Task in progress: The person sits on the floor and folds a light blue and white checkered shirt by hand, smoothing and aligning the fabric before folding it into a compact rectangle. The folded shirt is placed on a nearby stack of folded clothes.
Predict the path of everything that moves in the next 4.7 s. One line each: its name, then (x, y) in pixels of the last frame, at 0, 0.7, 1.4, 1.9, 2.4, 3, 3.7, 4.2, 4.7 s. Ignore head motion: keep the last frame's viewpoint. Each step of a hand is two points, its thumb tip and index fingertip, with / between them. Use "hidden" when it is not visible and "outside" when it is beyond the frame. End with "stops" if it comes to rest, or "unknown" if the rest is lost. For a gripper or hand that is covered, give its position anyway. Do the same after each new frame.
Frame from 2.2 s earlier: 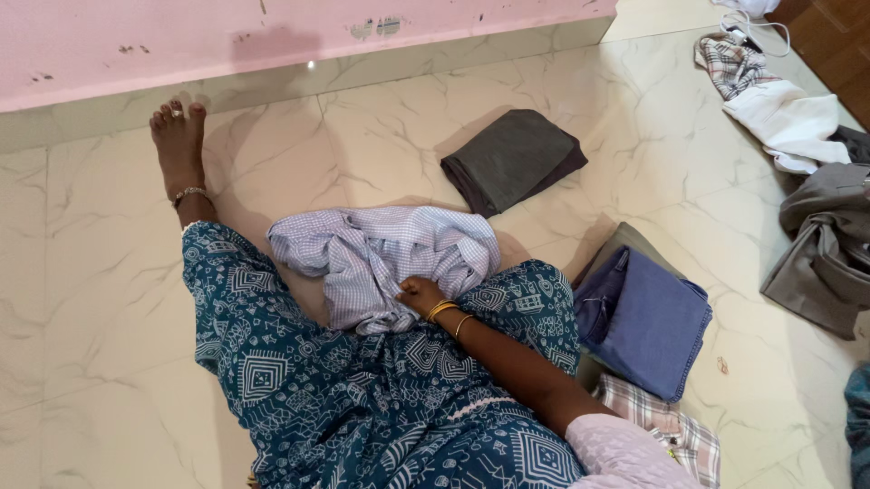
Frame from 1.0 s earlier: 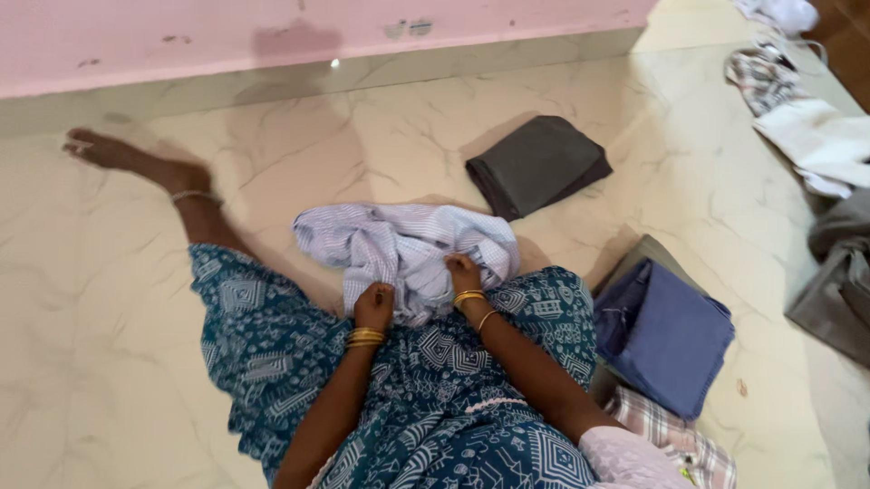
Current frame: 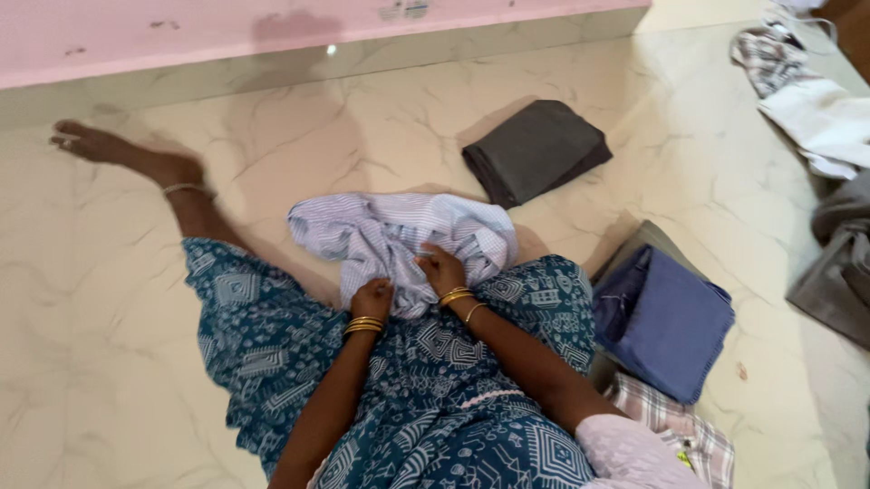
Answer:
left hand: (392, 284)/(386, 280) (380, 286)/(389, 276) (396, 283)/(396, 281) (395, 284)/(393, 278) (391, 286)/(383, 275) (392, 287)/(389, 261) (392, 285)/(394, 287) (395, 288)/(394, 289) (351, 270)/(345, 267)
right hand: (417, 262)/(424, 249) (416, 261)/(420, 258) (404, 284)/(407, 276) (401, 288)/(403, 281) (397, 292)/(399, 282) (398, 291)/(398, 281) (397, 286)/(403, 283) (401, 284)/(406, 279) (400, 285)/(400, 268)

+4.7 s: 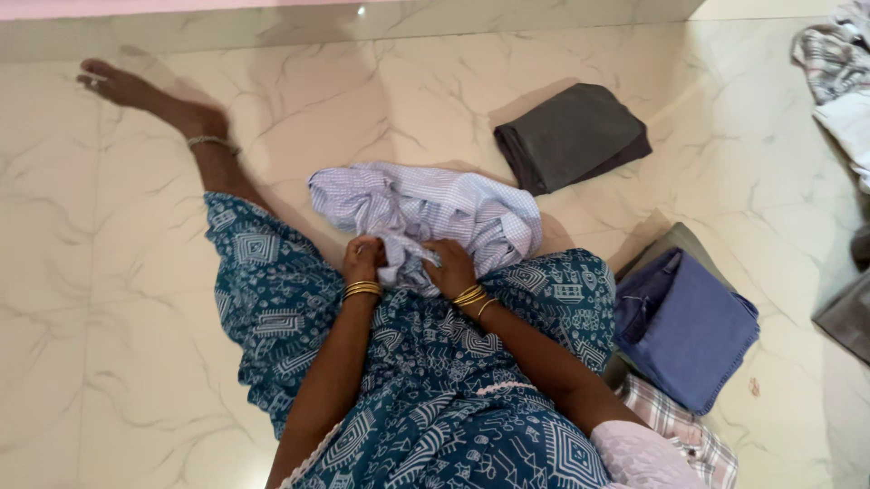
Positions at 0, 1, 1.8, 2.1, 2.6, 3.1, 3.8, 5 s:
left hand: (374, 241)/(368, 237) (418, 273)/(408, 267) (413, 267)/(407, 246) (407, 270)/(399, 248) (407, 269)/(399, 244) (411, 220)/(391, 196) (411, 262)/(390, 247) (408, 260)/(397, 251)
right hand: (424, 262)/(425, 245) (424, 257)/(426, 251) (423, 270)/(431, 266) (430, 277)/(437, 276) (432, 274)/(439, 272) (437, 218)/(441, 218) (416, 268)/(415, 261) (416, 271)/(417, 264)

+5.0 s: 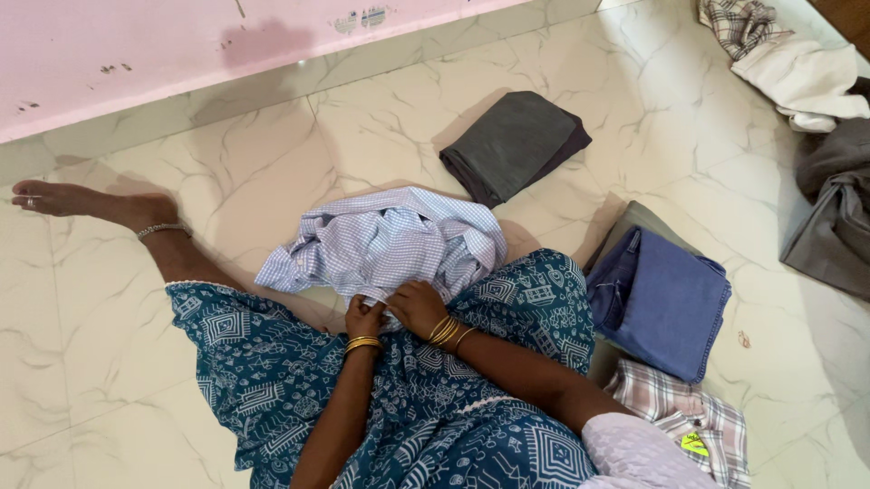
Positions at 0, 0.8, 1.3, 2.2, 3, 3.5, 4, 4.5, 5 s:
left hand: (384, 299)/(371, 293) (387, 299)/(375, 293) (386, 300)/(374, 290) (390, 299)/(381, 293) (389, 299)/(382, 294) (395, 304)/(390, 301) (357, 290)/(353, 278) (365, 297)/(355, 281) (353, 291)/(341, 287)
right hand: (391, 310)/(391, 303) (391, 302)/(391, 298) (393, 307)/(393, 299) (396, 301)/(395, 297) (395, 297)/(394, 293) (396, 294)/(396, 289) (390, 300)/(390, 289) (394, 288)/(398, 287) (404, 272)/(408, 273)

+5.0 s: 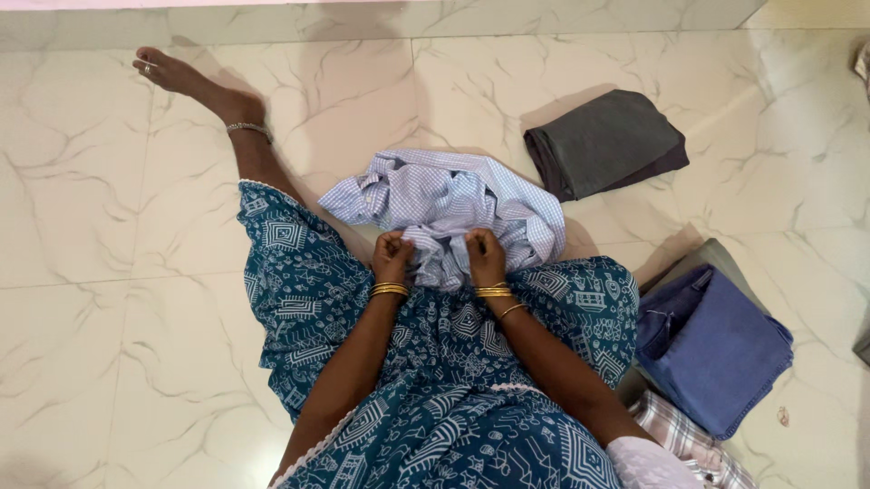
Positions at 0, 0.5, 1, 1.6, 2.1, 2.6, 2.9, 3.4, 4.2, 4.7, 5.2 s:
left hand: (411, 240)/(401, 232) (449, 258)/(438, 238) (442, 246)/(432, 238) (434, 273)/(448, 261) (437, 258)/(438, 247) (440, 260)/(439, 245) (441, 262)/(439, 249) (442, 261)/(442, 258) (437, 256)/(436, 262) (429, 255)/(421, 245) (399, 294)/(384, 276)
right hand: (467, 235)/(470, 239) (480, 215)/(480, 213) (475, 217)/(478, 219) (459, 249)/(463, 248) (441, 265)/(445, 260) (443, 268)/(447, 260) (444, 268)/(448, 261) (446, 264)/(450, 258) (445, 262)/(452, 261) (467, 245)/(472, 246) (409, 260)/(409, 246)

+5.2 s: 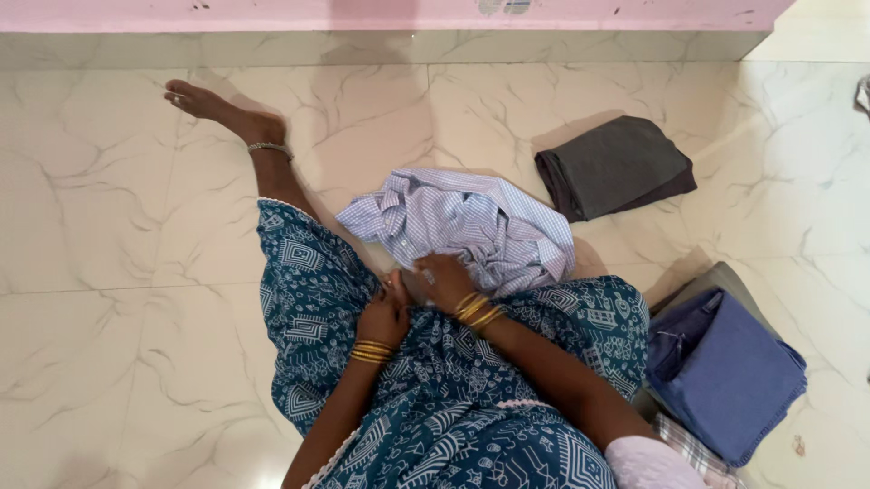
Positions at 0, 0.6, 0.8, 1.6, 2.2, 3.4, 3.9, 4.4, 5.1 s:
light blue and white checkered shirt: (459, 231) (459, 231) (459, 231) (457, 233) (425, 229) (458, 196) (450, 195) (454, 200) (466, 204)
left hand: (406, 307)/(391, 288) (378, 297)/(372, 285) (378, 296)/(371, 284) (387, 253)/(371, 239) (417, 256)/(399, 229) (401, 246)/(368, 225) (409, 271)/(406, 258) (426, 236)/(421, 208) (445, 272)/(433, 247)
right hand: (416, 274)/(417, 260) (381, 302)/(372, 290) (387, 314)/(372, 300) (511, 241)/(538, 218) (457, 243)/(470, 221) (514, 250)/(515, 226) (450, 275)/(454, 260) (459, 268)/(461, 254) (475, 265)/(477, 260)

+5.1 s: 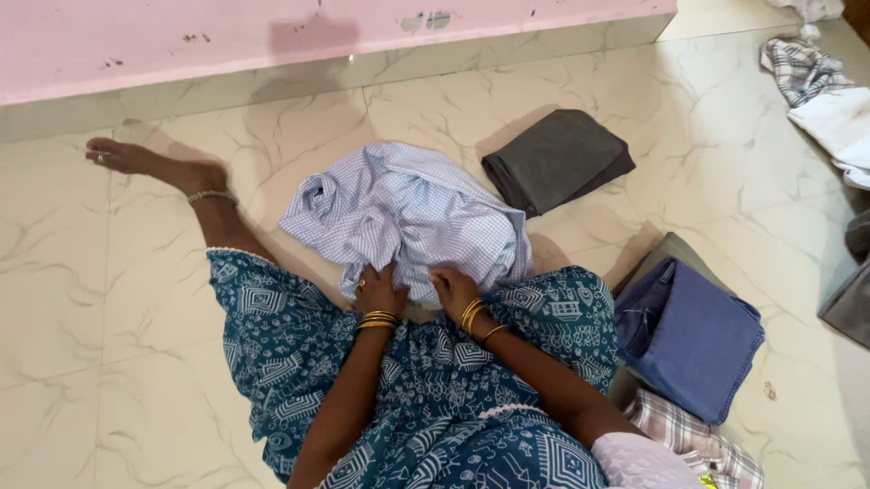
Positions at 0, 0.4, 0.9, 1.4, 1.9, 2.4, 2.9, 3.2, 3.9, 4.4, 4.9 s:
left hand: (406, 291)/(390, 268) (389, 279)/(386, 270) (396, 282)/(395, 277) (406, 289)/(406, 292) (414, 301)/(409, 295) (402, 291)/(405, 288) (413, 294)/(412, 287) stops
right hand: (431, 278)/(433, 273) (434, 279)/(432, 273) (422, 284)/(426, 281) (416, 295)/(426, 297) (416, 297)/(423, 299) (422, 288)/(427, 290) (416, 298)/(421, 296) stops

